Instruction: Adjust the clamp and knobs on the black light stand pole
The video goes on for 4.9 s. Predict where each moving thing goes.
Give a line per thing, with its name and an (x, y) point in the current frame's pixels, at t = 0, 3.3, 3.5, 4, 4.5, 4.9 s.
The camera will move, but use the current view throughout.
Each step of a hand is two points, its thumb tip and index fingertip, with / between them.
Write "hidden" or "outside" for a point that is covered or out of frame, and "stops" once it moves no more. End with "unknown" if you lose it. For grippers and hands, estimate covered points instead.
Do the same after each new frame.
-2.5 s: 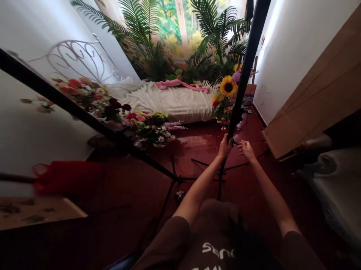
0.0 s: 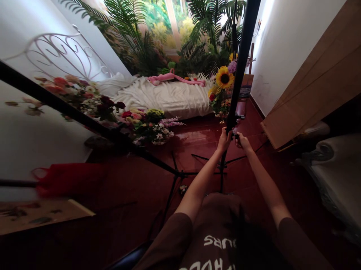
black light stand: (232, 114) (226, 122) stops
black light stand: (120, 140) (94, 123) (78, 109) (93, 110) (98, 112) (96, 113)
left hand: (231, 131)/(229, 128) (129, 146)/(129, 143) stops
right hand: (237, 131)/(237, 140) (85, 138)/(98, 135) (61, 129)/(78, 126) (124, 146)/(129, 143) (141, 149)/(142, 151) (141, 151)/(140, 149)

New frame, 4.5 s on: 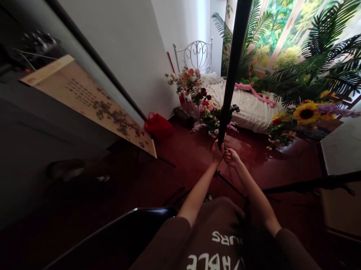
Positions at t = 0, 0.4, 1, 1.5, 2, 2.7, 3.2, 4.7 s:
black light stand: (333, 181) (333, 181) (333, 181) (343, 178) (344, 177) outside outside (354, 176)
left hand: (222, 144)/(220, 141) (223, 144)/(221, 140) (252, 174)/(252, 172) (315, 189)/(313, 183) (311, 188)/(310, 183) (312, 188)/(311, 182) (311, 187)/(310, 182) (225, 157)/(221, 157)
right hand: (226, 149)/(227, 152) (227, 151)/(228, 150) (283, 194)/(280, 190) (321, 192)/(310, 193) (319, 197)/(318, 201) (345, 174)/(342, 173) (333, 190)/(334, 184) (287, 179)/(277, 172)

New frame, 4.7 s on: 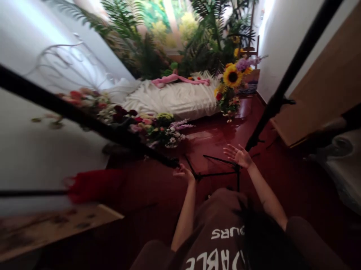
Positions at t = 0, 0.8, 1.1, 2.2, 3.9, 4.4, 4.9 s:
black light stand: (121, 137) (127, 138) (132, 141) (143, 147) (154, 146) (142, 150) (142, 150)
left hand: (180, 165)/(178, 168) (161, 160)/(165, 157) (161, 160)/(164, 157) (153, 162)/(162, 154) (154, 166)/(162, 157) (221, 149)/(224, 146) (255, 138)/(254, 134)
right hand: (237, 145)/(227, 146) (171, 162)/(172, 163) (174, 162)/(171, 158) (137, 158)/(143, 145) (184, 159)/(179, 163) (247, 149)/(242, 150) (261, 138)/(257, 143)

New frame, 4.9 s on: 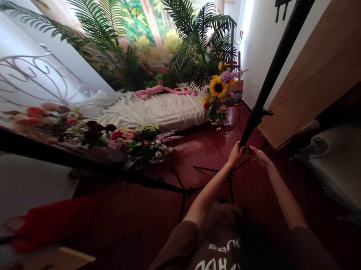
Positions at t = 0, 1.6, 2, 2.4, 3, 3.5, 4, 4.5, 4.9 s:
black light stand: (256, 117) (253, 124) (249, 133) stops
black light stand: (116, 172) (116, 172) (116, 172) (116, 172) (116, 172) (116, 172) (116, 172) (125, 165) (128, 168)
left hand: (244, 146)/(243, 143) (246, 148)/(243, 141) (245, 148)/(242, 143) (245, 149)/(242, 144) (245, 148)/(243, 144) (242, 152)/(240, 147) (163, 186)/(164, 187) (146, 179)/(147, 175) (147, 179)/(146, 176)
right hand: (249, 146)/(246, 151) (244, 124)/(255, 118) (240, 132)/(253, 128) (246, 151)/(249, 144) (250, 147)/(250, 154) (249, 149)/(253, 151) (245, 157)/(245, 158) (172, 175)/(171, 180) (153, 178)/(157, 183)

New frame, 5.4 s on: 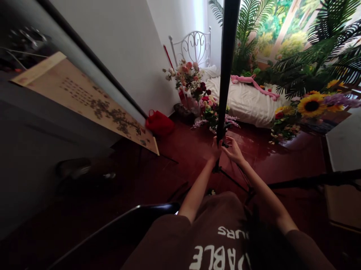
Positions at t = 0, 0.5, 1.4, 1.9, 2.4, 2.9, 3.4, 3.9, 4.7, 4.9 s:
black light stand: (336, 178) (336, 178) (336, 178) (336, 178) (336, 178) (336, 178) (342, 172) (337, 174) (355, 172) outside
black light stand: (221, 129) (221, 121) (223, 113) (222, 114) (223, 114) (219, 117) stops
right hand: (223, 148)/(225, 138) (213, 132)/(216, 134) (221, 142)/(225, 136) (226, 146)/(230, 150) unknown

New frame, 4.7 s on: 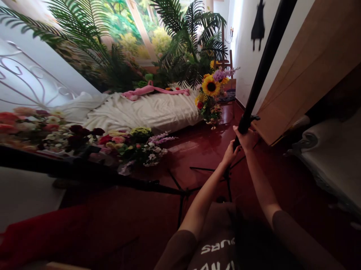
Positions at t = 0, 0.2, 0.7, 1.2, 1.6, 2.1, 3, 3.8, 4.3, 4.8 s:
black light stand: (245, 121) (249, 109) stops
left hand: (239, 147)/(237, 141) (239, 146)/(237, 141) (242, 141)/(237, 143) (241, 142)/(237, 143) (241, 141)/(237, 144) (241, 141)/(237, 144) (241, 142)/(236, 144) (218, 165)/(217, 162) (124, 198)/(122, 193) (135, 183)/(142, 177)
right hand: (234, 126)/(236, 131) (236, 116)/(237, 120) (235, 117)/(237, 121) (242, 145)/(242, 139) (246, 145)/(245, 151) (245, 142)/(247, 153) (242, 148)/(246, 148) (238, 158)/(240, 156) (204, 167)/(204, 164) (153, 176)/(156, 185)

